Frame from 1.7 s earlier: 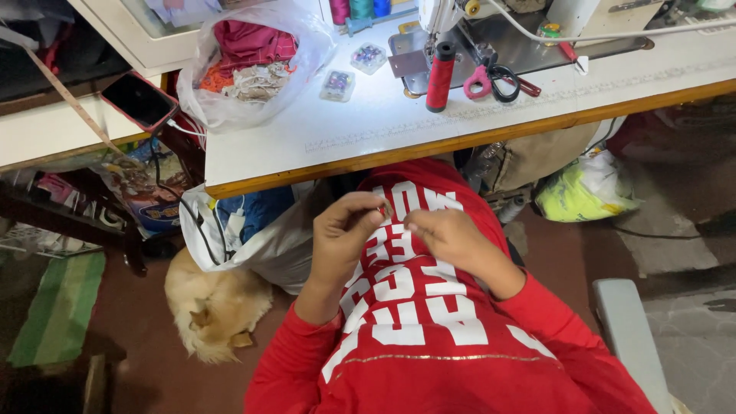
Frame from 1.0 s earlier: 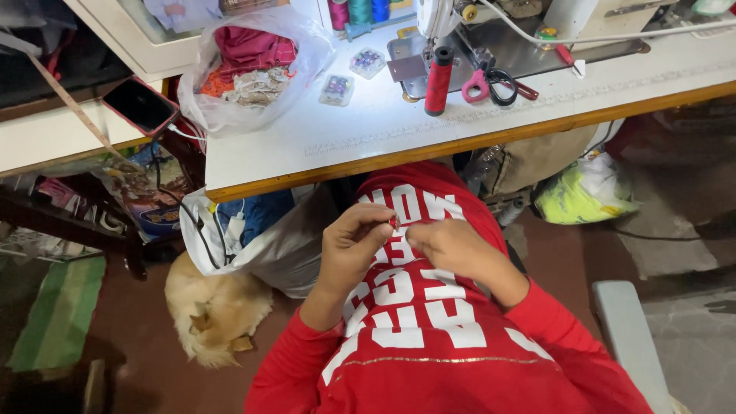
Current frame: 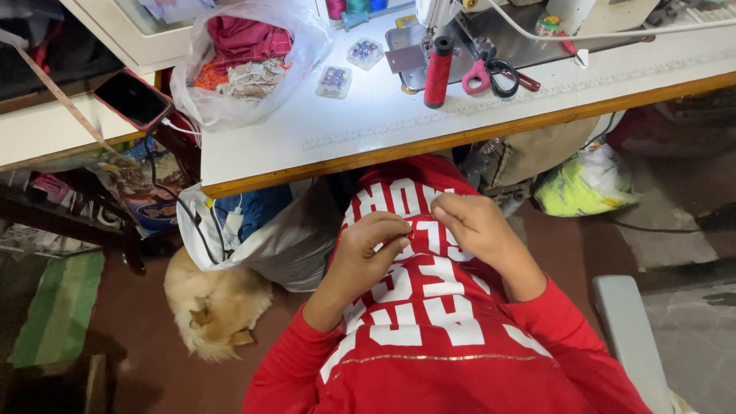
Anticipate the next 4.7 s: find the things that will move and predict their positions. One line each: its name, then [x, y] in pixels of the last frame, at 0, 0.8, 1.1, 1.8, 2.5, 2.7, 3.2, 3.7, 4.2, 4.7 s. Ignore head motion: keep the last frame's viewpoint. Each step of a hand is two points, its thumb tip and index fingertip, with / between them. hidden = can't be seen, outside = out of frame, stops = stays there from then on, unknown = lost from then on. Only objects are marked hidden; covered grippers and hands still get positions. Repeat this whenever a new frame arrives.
small metal bobbin: [411, 233] [403, 224] [412, 234] [408, 225] [401, 221] [402, 221] [404, 222] [405, 222] [406, 222] [423, 234]
left hand: [407, 237]/[412, 229] [400, 228]/[400, 219] [412, 239]/[412, 226] [405, 229]/[408, 221] [395, 221]/[399, 211] [394, 221]/[399, 210] [396, 222]/[399, 212] [397, 221]/[400, 212] [400, 219]/[404, 212] [402, 211]/[406, 204]
right hand: [432, 210]/[432, 220] [411, 259]/[410, 263] [415, 223]/[419, 232] [417, 244]/[428, 255] [411, 243]/[415, 252] [411, 245]/[412, 250] [411, 248]/[413, 250] [415, 245]/[418, 247] [420, 239]/[424, 245] [439, 221]/[437, 219]

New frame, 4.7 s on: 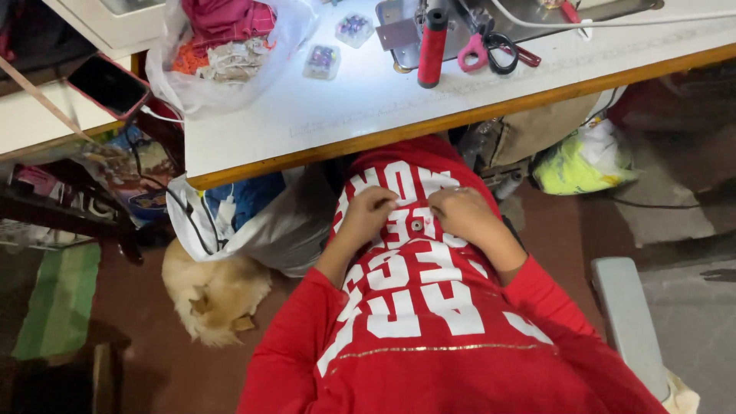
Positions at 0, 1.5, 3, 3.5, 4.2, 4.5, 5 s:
small metal bobbin: [416, 225] [400, 208] [184, 182] [189, 182] [265, 174] [267, 182] hidden
left hand: [394, 204]/[399, 196] [404, 217]/[405, 203] [173, 191]/[172, 177] [177, 190]/[175, 177] [259, 180]/[254, 165] [259, 188]/[254, 170] [323, 132]/[319, 123]
right hand: [433, 212]/[431, 210] [431, 215]/[430, 213] [524, 167]/[521, 173] [548, 162]/[536, 173] [511, 163]/[522, 131] [417, 194]/[408, 170] [412, 200]/[406, 201]

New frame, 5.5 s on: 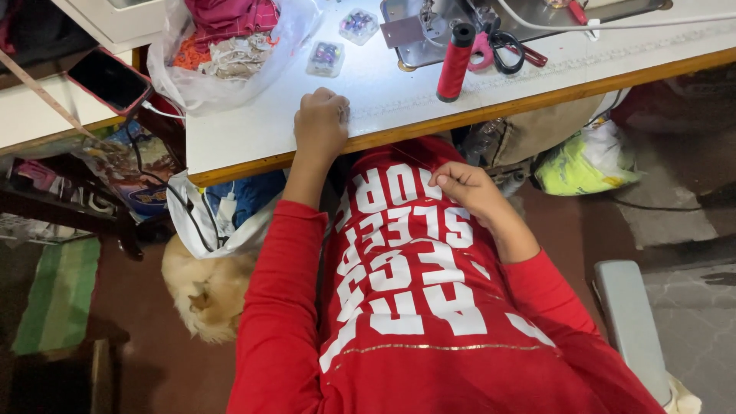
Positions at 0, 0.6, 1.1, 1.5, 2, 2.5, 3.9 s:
left hand: [341, 111]/[345, 108] [413, 184]/[421, 166] [396, 187]/[398, 188] [395, 187]/[399, 176] [388, 182]/[389, 183] [358, 173]/[360, 176] [335, 171]/[319, 146]
right hand: [436, 175]/[428, 180] [420, 179]/[418, 191] [419, 177]/[415, 188] [414, 184]/[411, 194] [414, 184]/[410, 187] [418, 180]/[414, 185] [441, 182]/[439, 186]

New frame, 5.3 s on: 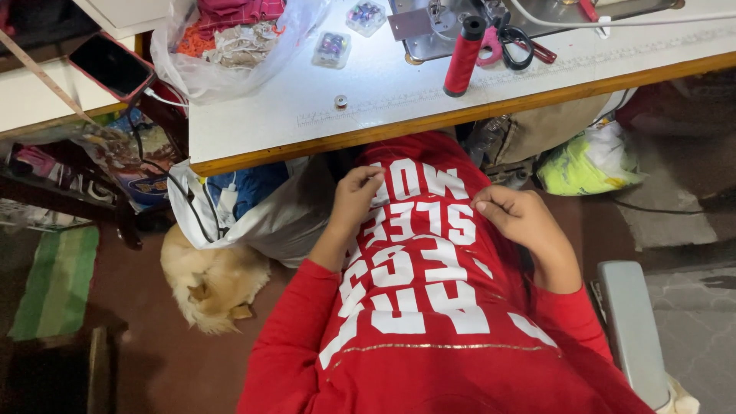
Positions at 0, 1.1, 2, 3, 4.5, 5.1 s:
small metal bobbin: [340, 101] [340, 101] [340, 101] hidden [443, 193] [461, 225]
left hand: [381, 177]/[384, 169] [318, 135]/[327, 139] [300, 148]/[292, 143] [341, 101]/[343, 100] [440, 198]/[443, 182] [457, 234]/[460, 214]
right hand: [476, 203]/[471, 204] [519, 187]/[516, 184] [535, 196]/[534, 191] [457, 177]/[451, 162] [460, 212]/[458, 220] [471, 252]/[465, 255]

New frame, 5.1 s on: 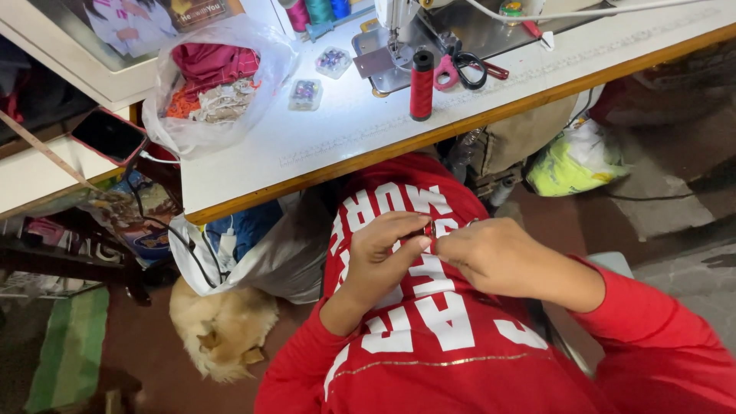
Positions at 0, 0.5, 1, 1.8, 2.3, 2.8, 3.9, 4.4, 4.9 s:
small metal bobbin: [429, 230] [436, 241] [448, 248] [457, 246] [455, 243] [452, 234] [457, 243] [461, 245] [452, 234]
left hand: [428, 239]/[428, 220] [433, 250]/[435, 229] [447, 256]/[450, 237] [455, 253]/[462, 239] [454, 251]/[457, 234] [450, 242]/[450, 227] [457, 251]/[458, 236] [459, 253]/[461, 238] [452, 242]/[450, 228]
right hand: [451, 256]/[447, 260] [459, 260]/[449, 259] [461, 245]/[460, 250] [472, 249]/[474, 255] [474, 236]/[470, 236] [475, 245]/[462, 245] [471, 235]/[461, 233] [474, 237]/[462, 236] [469, 252]/[463, 254]

